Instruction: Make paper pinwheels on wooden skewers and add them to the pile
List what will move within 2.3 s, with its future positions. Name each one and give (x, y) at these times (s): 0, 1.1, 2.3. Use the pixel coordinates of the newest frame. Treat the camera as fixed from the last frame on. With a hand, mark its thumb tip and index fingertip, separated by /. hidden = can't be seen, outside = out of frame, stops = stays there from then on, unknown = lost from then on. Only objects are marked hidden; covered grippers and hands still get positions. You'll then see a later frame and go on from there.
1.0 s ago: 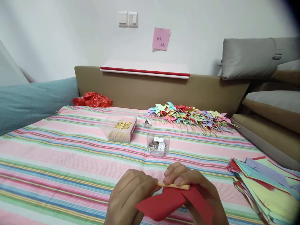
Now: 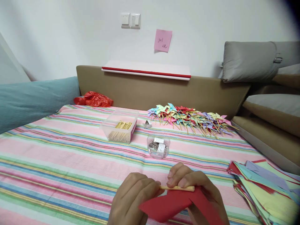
red paper pinwheel on wooden skewer: (179, 201) (166, 143) (146, 134)
left hand: (157, 194)/(163, 190) (162, 172)/(163, 183) (152, 164)/(154, 170)
right hand: (181, 194)/(183, 189) (175, 157)/(168, 165) (148, 177)/(145, 189)

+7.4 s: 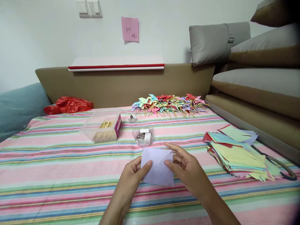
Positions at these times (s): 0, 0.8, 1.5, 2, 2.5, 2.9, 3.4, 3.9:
lavender paper square: (157, 166) (146, 154) (145, 156) (149, 156) stops
left hand: (154, 160)/(158, 156) (143, 155)/(145, 147) (145, 156)/(146, 147) (150, 159)/(152, 164) (152, 160)/(152, 169) (152, 160)/(153, 167) (152, 161)/(151, 171) (152, 161)/(149, 171)
right hand: (165, 159)/(163, 145) (153, 174)/(147, 160) (155, 170)/(149, 175) (158, 161)/(158, 163) (157, 162)/(158, 164) (156, 164)/(157, 166) (156, 162)/(157, 164) (155, 162)/(156, 167)

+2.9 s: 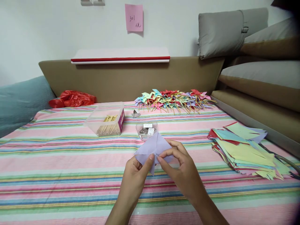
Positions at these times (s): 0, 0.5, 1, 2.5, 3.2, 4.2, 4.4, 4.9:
lavender paper square: (154, 151) (154, 152) (153, 151) (159, 153) (157, 148) (142, 147) (142, 147) (145, 149)
left hand: (156, 154)/(157, 160) (157, 155)/(155, 164) (156, 154)/(153, 164) (156, 157)/(150, 140) (155, 152)/(155, 158) (139, 147)/(138, 153) (140, 148)/(138, 154) (142, 148)/(140, 156)
right hand: (160, 158)/(161, 160) (160, 156)/(161, 158) (159, 155)/(160, 160) (161, 152)/(157, 148) (159, 148)/(155, 142) (164, 156)/(165, 142) (162, 160)/(154, 153) (158, 162)/(151, 164)

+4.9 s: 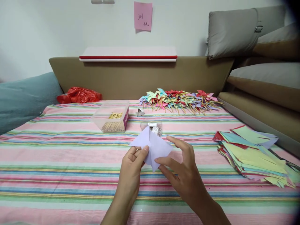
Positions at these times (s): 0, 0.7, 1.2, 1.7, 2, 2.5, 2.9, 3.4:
lavender paper square: (151, 147) (153, 146) (157, 146) (157, 146) (157, 146) (158, 146) (158, 146) (157, 150)
left hand: (148, 146)/(145, 153) (152, 147)/(150, 153) (159, 151)/(158, 155) (159, 151)/(157, 153) (159, 151)/(159, 150) (162, 153)/(159, 154) (161, 152)/(158, 158) (156, 153)/(153, 157)
right hand: (163, 161)/(157, 162) (163, 157)/(161, 158) (164, 153)/(162, 155) (166, 152)/(163, 154) (164, 152)/(162, 155) (164, 152)/(163, 155) (164, 153)/(162, 155) (169, 151)/(159, 154)

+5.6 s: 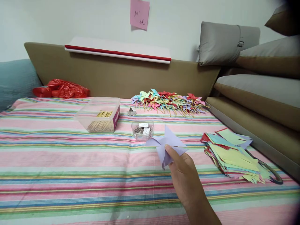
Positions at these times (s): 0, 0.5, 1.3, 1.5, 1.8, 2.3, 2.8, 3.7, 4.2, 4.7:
lavender paper square: (167, 146) (163, 147) (149, 154) (147, 154) (141, 152) (143, 154) (147, 153) stops
right hand: (167, 145)/(164, 145) (163, 147)/(159, 146) (148, 154)/(146, 150) (147, 156)/(146, 150) (162, 157)/(161, 145) (152, 169)/(147, 172) (153, 160)/(152, 163) (153, 159)/(157, 166) (154, 159)/(157, 166) (158, 155)/(163, 154)

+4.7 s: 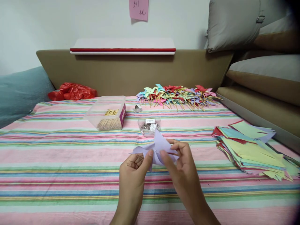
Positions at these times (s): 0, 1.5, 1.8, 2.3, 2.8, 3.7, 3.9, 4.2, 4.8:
lavender paper square: (156, 149) (162, 146) (158, 148) (156, 149) (154, 150) (148, 150) (150, 148) (152, 148) (155, 148)
left hand: (153, 152)/(152, 159) (164, 157)/(163, 154) (157, 152)/(159, 154) (154, 151)/(156, 152) (152, 151)/(153, 158) (146, 149)/(146, 154) (149, 150)/(148, 160) (153, 151)/(153, 162) (155, 153)/(153, 163)
right hand: (165, 151)/(170, 149) (165, 148)/(161, 145) (160, 150)/(157, 144) (158, 151)/(153, 148) (158, 150)/(155, 147) (156, 163)/(152, 165) (158, 156)/(157, 159) (159, 154)/(161, 158) (160, 155)/(163, 161)

